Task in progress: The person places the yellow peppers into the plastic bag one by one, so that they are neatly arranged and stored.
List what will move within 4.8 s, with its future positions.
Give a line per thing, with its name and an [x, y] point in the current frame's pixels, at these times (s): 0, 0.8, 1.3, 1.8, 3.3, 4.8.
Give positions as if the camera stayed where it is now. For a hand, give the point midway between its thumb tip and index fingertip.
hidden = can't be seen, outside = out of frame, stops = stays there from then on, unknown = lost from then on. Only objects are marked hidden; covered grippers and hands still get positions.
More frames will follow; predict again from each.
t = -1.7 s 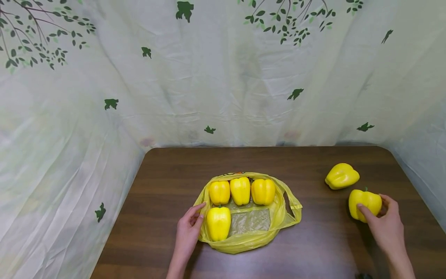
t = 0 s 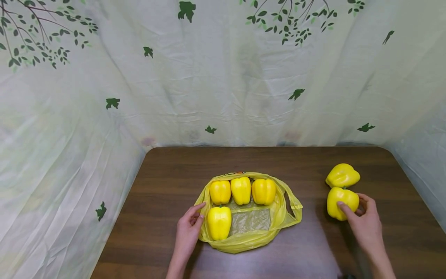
yellow bell pepper: [342, 203] [330, 202] [320, 199] [311, 200] [289, 203] [268, 211]
right hand: [343, 198] [331, 196] [320, 194] [312, 193] [286, 197] [265, 206]

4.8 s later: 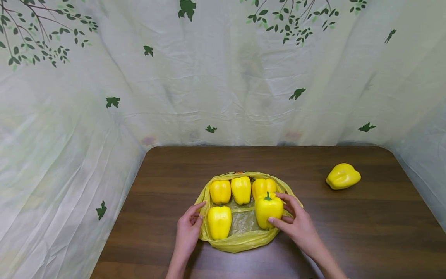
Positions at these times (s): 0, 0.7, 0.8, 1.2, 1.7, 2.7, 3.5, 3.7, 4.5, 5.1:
yellow bell pepper: [268, 211] [261, 212] [261, 212] [256, 214] [251, 216] [244, 220] stops
right hand: [265, 206] [258, 208] [256, 208] [251, 209] [246, 213] [239, 214] [239, 214] [239, 214] [240, 213] [255, 204]

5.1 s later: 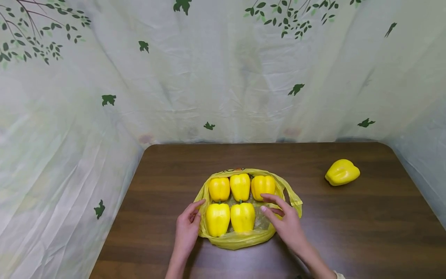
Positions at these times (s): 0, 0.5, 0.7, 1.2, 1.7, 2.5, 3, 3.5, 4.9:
right hand: [254, 202] [274, 195] [281, 192] [291, 189] [299, 187] [316, 182] [327, 177] [340, 175] [347, 165]

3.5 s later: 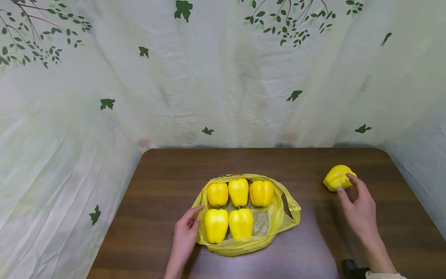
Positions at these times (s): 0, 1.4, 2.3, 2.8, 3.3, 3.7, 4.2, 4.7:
yellow bell pepper: [339, 177] [339, 177] [337, 177] [336, 177] [336, 179] [335, 181] [333, 184] [331, 186]
right hand: [337, 180] [345, 171] [335, 174] [335, 174] [334, 176] [336, 181] [334, 185] [332, 186]

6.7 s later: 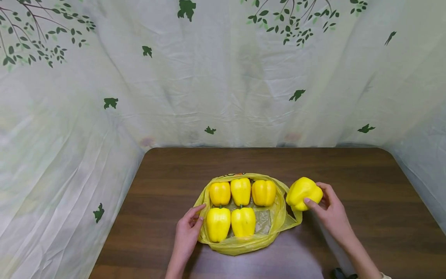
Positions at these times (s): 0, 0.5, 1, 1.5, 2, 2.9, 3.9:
yellow bell pepper: [304, 194] [296, 197] [289, 201] [283, 204] [277, 209] [269, 218] [266, 218]
right hand: [302, 191] [292, 194] [285, 198] [279, 201] [273, 205] [264, 216] [261, 212]

